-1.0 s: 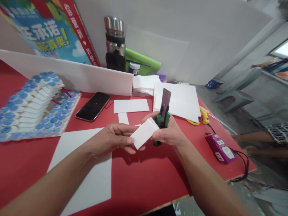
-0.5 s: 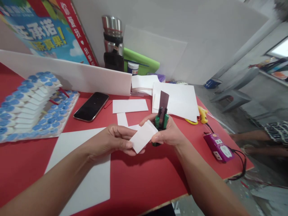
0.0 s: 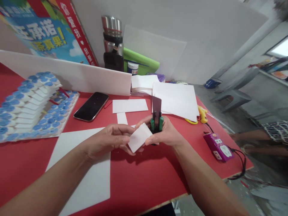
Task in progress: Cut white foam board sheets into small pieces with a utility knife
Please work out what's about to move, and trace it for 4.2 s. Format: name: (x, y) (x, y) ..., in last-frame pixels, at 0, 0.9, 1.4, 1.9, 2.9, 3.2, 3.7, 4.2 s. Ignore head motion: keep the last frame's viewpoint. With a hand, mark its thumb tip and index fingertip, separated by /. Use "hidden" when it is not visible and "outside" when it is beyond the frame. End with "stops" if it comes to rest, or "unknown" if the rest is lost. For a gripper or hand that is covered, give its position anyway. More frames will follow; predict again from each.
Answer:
green utility knife: (157, 121) (156, 115) (156, 115) (156, 118) (156, 117) (153, 118) (151, 119) (145, 122)
small stack of white foam board rectangles: (140, 138) (133, 123) (134, 122) (136, 122) (136, 120) (132, 123) (130, 122) (126, 117)
left hand: (134, 141)/(142, 138) (131, 123)/(130, 123) (132, 123)/(132, 121) (128, 117)/(134, 119) (134, 126)/(133, 117) (134, 127)/(132, 119) (132, 126)/(131, 119) (128, 121)/(124, 115)
right hand: (143, 145)/(137, 128) (140, 123)/(139, 118) (142, 118)/(143, 122) (144, 115)/(146, 121) (144, 113)/(146, 119) (139, 117)/(142, 123) (135, 118)/(138, 125) (138, 136)/(138, 124)

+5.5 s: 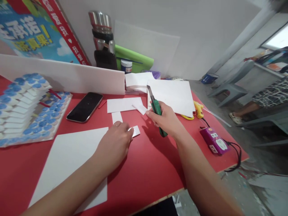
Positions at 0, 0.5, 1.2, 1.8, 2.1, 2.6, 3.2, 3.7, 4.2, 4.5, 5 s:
green utility knife: (157, 110) (153, 127) (148, 130) (146, 130) (144, 129) (146, 131) (148, 134) (151, 138) (157, 144) (161, 135) (141, 111)
small stack of white foam board rectangles: (133, 131) (135, 129) (135, 129) (136, 129) (136, 129) (136, 129) (136, 129) (136, 129) (136, 129) (134, 123) (122, 119)
left hand: (130, 135)/(131, 141) (135, 134)/(134, 136) (134, 134)/(134, 135) (135, 133)/(133, 135) (135, 134)/(134, 134) (135, 134)/(134, 136) (135, 134)/(134, 136) (135, 134)/(135, 137) (133, 135)/(134, 137) (130, 130)/(135, 122) (123, 124)/(118, 104)
right hand: (147, 112)/(149, 107) (157, 134)/(151, 128) (155, 137)/(146, 123) (158, 140)/(146, 122) (160, 141)/(145, 125) (160, 140)/(147, 128) (164, 146)/(148, 128) (167, 153)/(152, 131) (172, 161)/(157, 138) (153, 133)/(155, 137) (122, 117)/(131, 117)

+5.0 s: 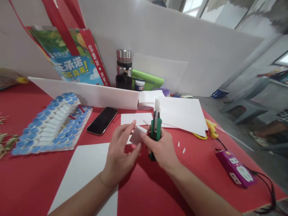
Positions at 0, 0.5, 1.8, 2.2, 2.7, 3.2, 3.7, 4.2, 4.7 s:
small stack of white foam board rectangles: (138, 136) (136, 139) (143, 138) (140, 138) (139, 138) (144, 131) (142, 133) (142, 133) (141, 139)
left hand: (138, 141)/(137, 123) (131, 133)/(134, 126) (138, 139)/(142, 134) (135, 136)/(138, 133) (139, 142)/(140, 131) (136, 132)/(139, 134) (137, 134)/(139, 128) (138, 137)/(139, 128) (140, 143)/(142, 139)
right hand: (139, 134)/(146, 135) (144, 130)/(146, 138) (146, 132)/(152, 134) (145, 133)/(144, 130) (144, 133)/(144, 130) (148, 129)/(149, 124) (146, 132)/(147, 126) (146, 131)/(147, 125) (142, 137)/(143, 130)

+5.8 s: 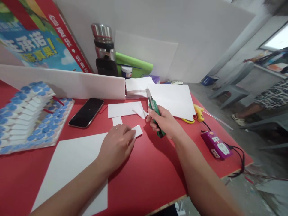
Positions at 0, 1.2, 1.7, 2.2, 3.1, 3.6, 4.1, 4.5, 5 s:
green utility knife: (155, 112) (149, 134) (150, 135) (153, 142) (140, 114) (145, 117) (143, 120) stops
small stack of white foam board rectangles: (136, 131) (135, 132) (135, 132) (135, 131) (119, 120) (128, 117) (125, 122) (126, 120) (125, 127)
thin white foam sliver: (147, 116) (151, 124) (151, 124) (151, 124) hidden hidden hidden hidden hidden
left hand: (133, 136)/(135, 136) (132, 136)/(133, 141) (133, 136)/(133, 141) (133, 136)/(133, 140) (123, 127)/(116, 109) (115, 120)/(121, 112) (119, 123)/(125, 114) (119, 123)/(122, 112) (124, 127)/(125, 119)
right hand: (147, 109)/(151, 113) (150, 142)/(142, 124) (154, 143)/(143, 128) (158, 148)/(149, 133) (126, 111)/(134, 116) (136, 114)/(141, 116) (132, 117)/(135, 119) (133, 115)/(136, 118) (130, 117)/(136, 122)

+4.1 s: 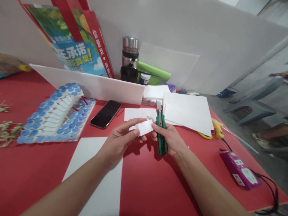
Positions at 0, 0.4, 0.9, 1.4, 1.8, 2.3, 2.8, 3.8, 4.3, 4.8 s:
small stack of white foam board rectangles: (144, 128) (145, 126) (143, 133) (147, 135) (147, 137) (144, 132) (144, 133) (146, 134) (148, 132) (146, 130)
left hand: (141, 129)/(144, 120) (139, 128)/(141, 118) (142, 133)/(143, 124) (144, 135)/(147, 125) (145, 137)/(145, 134) (144, 134)/(141, 136) (145, 138)/(145, 137) (144, 146)/(157, 139) (151, 145)/(153, 132) (141, 135)/(146, 125)
right hand: (151, 124)/(152, 126) (152, 122)/(154, 125) (151, 125)/(154, 129) (148, 140)/(147, 127) (147, 149)/(148, 130) (153, 124)/(154, 128) (150, 131)/(152, 129) (151, 129)/(150, 130) (151, 127)/(157, 128) (151, 127)/(151, 126)

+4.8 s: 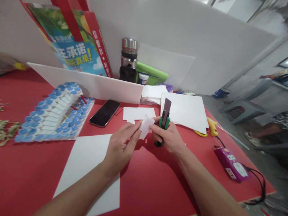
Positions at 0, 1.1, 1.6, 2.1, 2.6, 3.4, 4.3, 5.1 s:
green utility knife: (163, 122) (164, 123) (159, 126) (156, 130) (160, 128) (159, 127) (164, 129) (161, 126)
small stack of white foam board rectangles: (145, 127) (145, 126) (142, 134) (139, 141) (143, 138) (139, 132) (150, 130) (145, 129)
left hand: (140, 132)/(145, 122) (139, 132)/(147, 118) (139, 134)/(142, 116) (140, 128)/(139, 128) (140, 128)/(139, 121) (140, 127)/(136, 118) (143, 143)/(149, 136) (145, 132)/(137, 117)
right hand: (150, 124)/(150, 124) (148, 125)/(148, 124) (146, 129)/(147, 130) (142, 135)/(148, 134) (145, 132)/(151, 132) (143, 131)/(147, 134) (150, 130)/(160, 132) (148, 129)/(153, 131)

